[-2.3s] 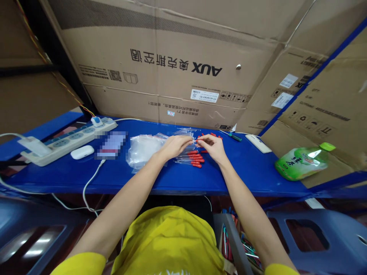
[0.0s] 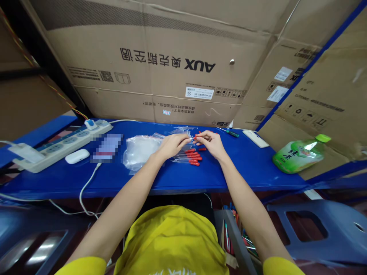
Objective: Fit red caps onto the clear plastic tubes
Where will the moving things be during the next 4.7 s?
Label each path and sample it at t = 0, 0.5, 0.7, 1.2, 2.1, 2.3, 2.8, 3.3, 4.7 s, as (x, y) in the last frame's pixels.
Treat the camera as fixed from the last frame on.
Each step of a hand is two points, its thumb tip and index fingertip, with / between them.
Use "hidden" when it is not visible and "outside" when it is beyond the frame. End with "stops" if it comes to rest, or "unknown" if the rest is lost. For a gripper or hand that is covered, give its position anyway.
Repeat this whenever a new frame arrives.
left hand: (191, 140)/(190, 142) (190, 141)/(187, 145) (190, 141)/(186, 146) (191, 143)/(189, 146) (189, 138)/(188, 144) (189, 139)/(188, 144) (190, 139)/(188, 145) (190, 138)/(189, 145) (185, 147)/(186, 145)
right hand: (196, 138)/(197, 138) (196, 138)/(197, 139) (196, 139)/(197, 140) (193, 142)/(193, 141) (198, 137)/(200, 139) (198, 138)/(200, 139) (197, 139)/(198, 139) (198, 136)/(200, 137) (197, 147)/(196, 147)

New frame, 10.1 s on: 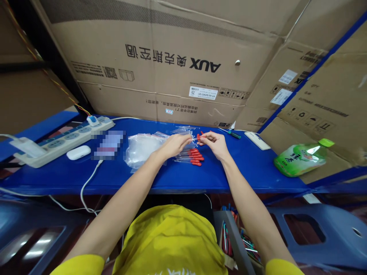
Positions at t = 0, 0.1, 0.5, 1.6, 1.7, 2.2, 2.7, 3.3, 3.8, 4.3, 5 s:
clear plastic tube: (190, 139) (190, 139) (190, 140) (189, 140) (189, 140) (185, 151) (182, 153) (180, 153) hidden hidden hidden
red cap: (199, 138) (199, 138) (198, 138) (197, 139) (197, 139) (195, 148) (193, 151) (192, 150) hidden hidden hidden
red cap: hidden hidden hidden hidden hidden hidden hidden hidden hidden (202, 146) (197, 138)
left hand: (192, 141)/(189, 146) (192, 141)/(189, 146) (192, 141)/(189, 146) (192, 141)/(190, 145) (192, 141)/(190, 146) (185, 146)/(185, 148) (184, 150)/(185, 149) (183, 142)/(183, 143) (192, 142)/(192, 143) (189, 138)/(190, 140) (191, 139)/(190, 142)
right hand: (200, 139)/(201, 138) (200, 139)/(201, 139) (199, 140)/(200, 139) (199, 140)/(200, 140) (199, 140)/(200, 141) (196, 147)/(196, 146) (193, 153)/(194, 152) (198, 141)/(198, 143) (196, 142)/(195, 141) (200, 147)/(200, 146) (197, 141)/(197, 139)

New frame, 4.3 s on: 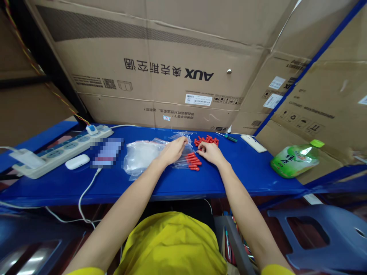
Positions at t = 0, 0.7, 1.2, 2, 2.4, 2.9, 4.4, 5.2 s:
red cap: (200, 150) (194, 143) stops
right hand: (198, 152)/(198, 151) (194, 146)/(195, 144) (193, 146)/(193, 145) (193, 147)/(193, 146) (193, 146)/(193, 144) (194, 145)/(194, 144) (194, 143)/(195, 144) (193, 146)/(192, 145)

